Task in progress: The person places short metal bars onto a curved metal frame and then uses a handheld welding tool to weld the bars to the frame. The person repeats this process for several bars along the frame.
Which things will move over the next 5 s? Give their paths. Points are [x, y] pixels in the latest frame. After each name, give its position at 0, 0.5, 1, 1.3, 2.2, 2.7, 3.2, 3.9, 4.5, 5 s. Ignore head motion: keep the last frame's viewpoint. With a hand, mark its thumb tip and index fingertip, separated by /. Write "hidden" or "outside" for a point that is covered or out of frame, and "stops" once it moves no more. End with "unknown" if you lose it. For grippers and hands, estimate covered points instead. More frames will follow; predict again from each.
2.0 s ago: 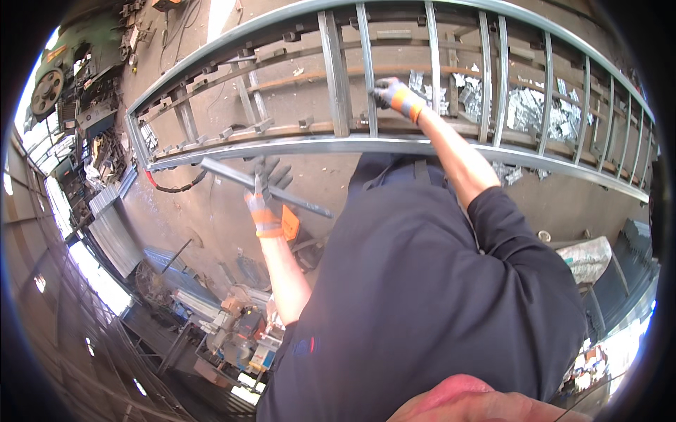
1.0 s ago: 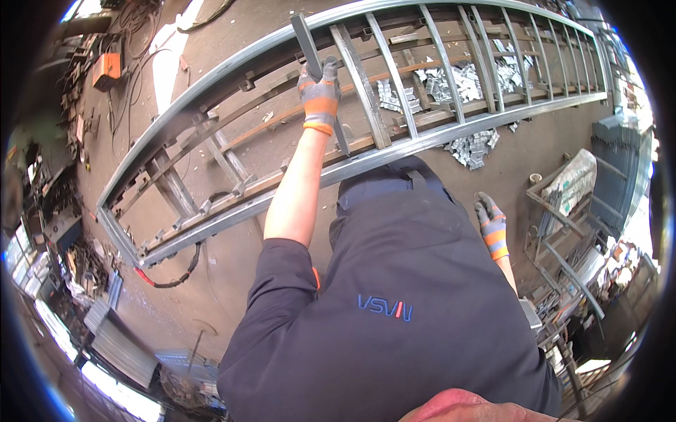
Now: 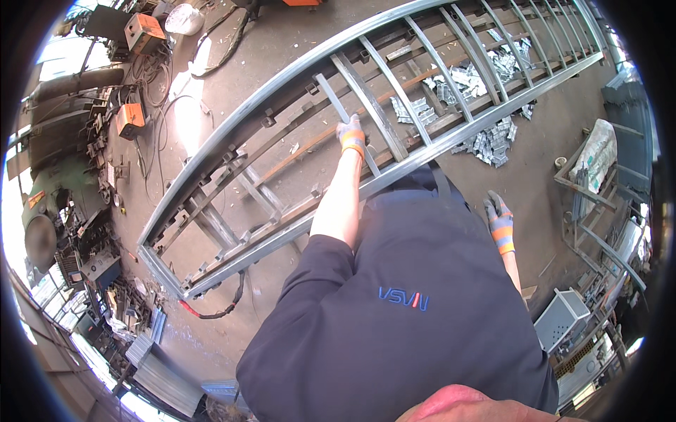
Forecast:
bundle of short metal bars: hidden hidden hidden hidden [586, 187] [586, 187] [586, 187] [586, 185] [594, 186] [608, 189]
left hand: [355, 110]/[351, 118] [345, 101]/[331, 110] [444, 174]/[439, 166] [476, 197]/[470, 194] [597, 181]/[594, 176] [577, 168]/[574, 165] [573, 178]/[568, 180] [576, 163]/[569, 162] [591, 169]/[588, 167] [605, 174]/[602, 173]
right hand: [488, 203]/[490, 192] [494, 223]/[493, 216] [495, 248]/[497, 243] [523, 248]/[522, 244] [578, 206]/[585, 200] [577, 200]/[577, 190] [575, 203]/[579, 192] [576, 201]/[581, 191] [580, 196]/[582, 190] [599, 196]/[598, 191]

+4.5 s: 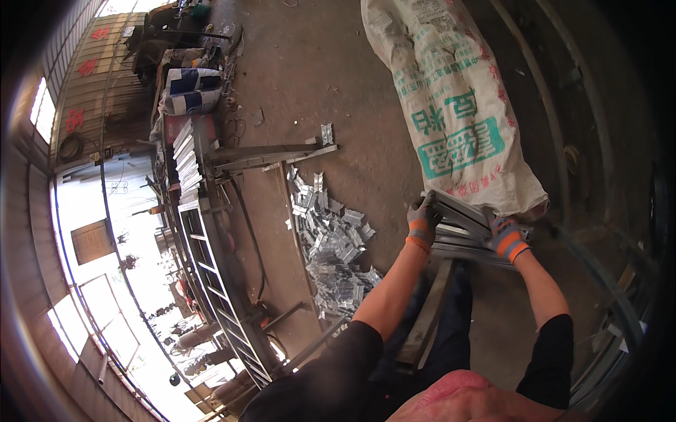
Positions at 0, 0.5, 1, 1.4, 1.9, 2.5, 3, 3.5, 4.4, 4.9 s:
bundle of short metal bars: [463, 214] [470, 193] [462, 259] [275, 393] outside outside outside outside outside outside
short metal bar: hidden hidden hidden hidden hidden outside outside [285, 408] [300, 404] [296, 405]
left hand: [430, 193]/[430, 194] [422, 196]/[430, 185] [341, 267]/[359, 249] [321, 404]/[314, 371] outside outside outside outside outside outside
right hand: [485, 243]/[487, 209] [483, 227]/[488, 190] [479, 295]/[495, 232] [327, 409]/[304, 383] outside outside outside [291, 414]/[289, 411] [299, 410]/[305, 407] [294, 410]/[301, 408]

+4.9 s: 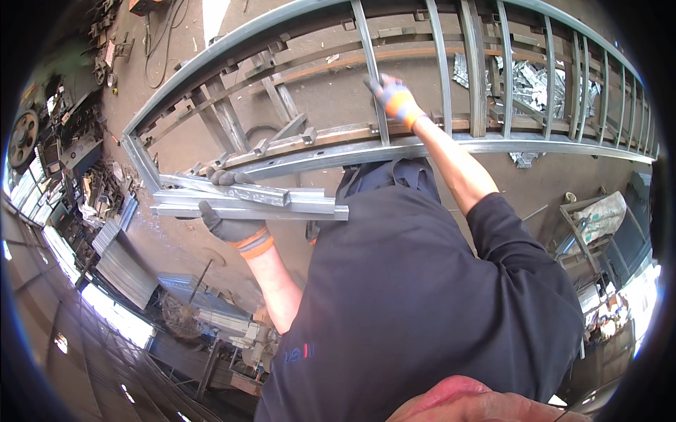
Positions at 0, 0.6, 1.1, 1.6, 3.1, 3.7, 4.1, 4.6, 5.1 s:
bundle of short metal bars: [248, 203] [257, 194] [230, 181] [248, 219] [261, 227] [254, 222] [261, 225] [266, 228] [245, 218]
short metal bar: [372, 72] [372, 75] [372, 75] [372, 75] [387, 65] [389, 65] [393, 65] [389, 65] [383, 68]
short metal bar: hidden hidden hidden [326, 86] [298, 90] stops
left hand: [203, 205]/[208, 174] [212, 195]/[222, 158] [237, 172]/[237, 149] [264, 218]/[256, 210] [271, 230]/[269, 229] [266, 227]/[262, 225] [277, 230]/[275, 228] [278, 234]/[278, 232] [259, 222]/[255, 219]
right hand: [363, 78]/[374, 90] [349, 74]/[361, 61] [270, 186]/[275, 161] [314, 133]/[318, 119] [379, 63]/[404, 55] [383, 65]/[398, 67] [386, 68]/[399, 70] [381, 62]/[396, 65] [368, 57]/[388, 59]

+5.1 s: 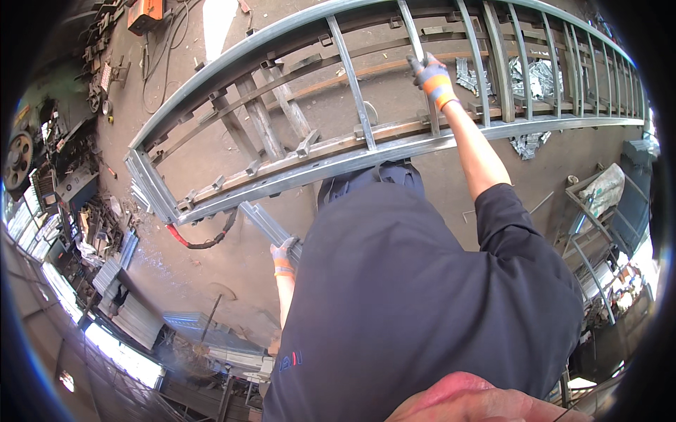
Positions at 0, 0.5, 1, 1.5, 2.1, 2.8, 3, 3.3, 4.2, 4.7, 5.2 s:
bundle of short metal bars: [277, 236] [262, 230] [207, 165] [253, 251] [329, 270] [214, 228] [199, 205] [204, 239] [242, 255] [169, 194] hidden
short metal bar: hidden hidden hidden [321, 89] [302, 102] [295, 103] stops
short metal bar: hidden hidden hidden hidden hidden hidden hidden [260, 118] [240, 129] stops
short metal bar: hidden hidden hidden hidden hidden hidden hidden hidden hidden [207, 166] [217, 140]
left hand: [293, 238]/[288, 236] [281, 233]/[273, 227] [234, 170]/[230, 156] [268, 244]/[261, 245] [344, 268]/[341, 271] [236, 243]/[232, 228] [218, 225]/[216, 206] [215, 233]/[214, 232] [251, 250]/[252, 251] [184, 206]/[187, 202] [207, 257]/[214, 254]
right hand: [405, 56]/[419, 59] [396, 58]/[410, 53] [265, 211]/[272, 203] [314, 144]/[307, 142] [304, 117]/[315, 131] [253, 240]/[253, 227] [237, 235]/[236, 232] [252, 167]/[249, 162] [244, 155]/[260, 141] [217, 203]/[214, 200] [219, 164]/[226, 166]

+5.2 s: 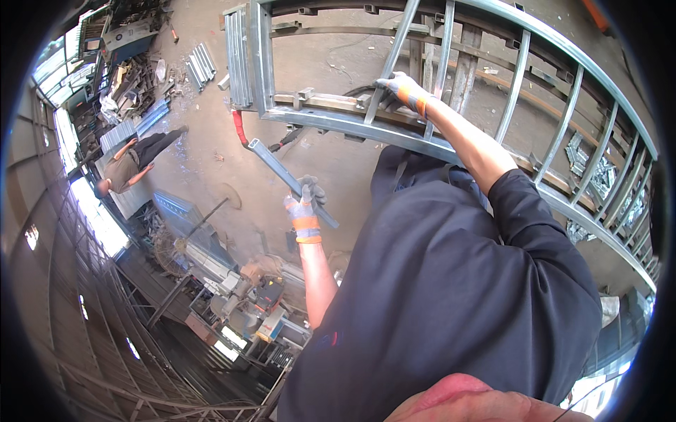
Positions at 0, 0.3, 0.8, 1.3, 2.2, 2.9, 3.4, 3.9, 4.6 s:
short metal bar: [393, 58] [375, 59] stops
short metal bar: [293, 183] [283, 156] [264, 58] [297, 59] [318, 58] [308, 60] stops
handheld welding gun: hidden hidden [231, 84] [231, 84] [231, 84] [231, 84] [231, 84] [235, 94] [191, 155]
left hand: [305, 179]/[310, 178] [295, 157]/[303, 154] [281, 52]/[307, 57] [322, 28]/[335, 47] [342, 28]/[356, 47] [310, 28]/[309, 29] [236, 119]/[236, 118] [250, 100]/[255, 104] [212, 164]/[210, 161]
right hand: [374, 83]/[376, 88] [366, 83]/[375, 85] [441, 128]/[441, 114] [399, 198]/[411, 188] [393, 201]/[402, 190] [403, 188]/[408, 172] [353, 165]/[352, 146] [283, 199]/[292, 188] [225, 217]/[233, 212]

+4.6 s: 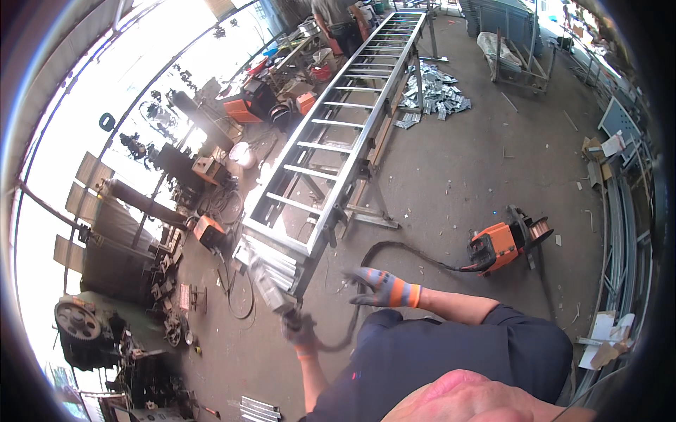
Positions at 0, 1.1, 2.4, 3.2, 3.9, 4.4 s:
handheld welding gun: [270, 287] [290, 334] [289, 299] [319, 282] [305, 271] [319, 295]
left hand: [306, 314]/[300, 313] [320, 266]/[316, 253] [307, 255]/[311, 245] [309, 229]/[307, 231] [337, 219]/[328, 214] [330, 216]/[324, 212]
right hand: [356, 302]/[348, 270] [343, 351]/[347, 335] [326, 339]/[356, 332] [327, 316]/[344, 303] [306, 295]/[320, 298] [329, 324]/[327, 323]

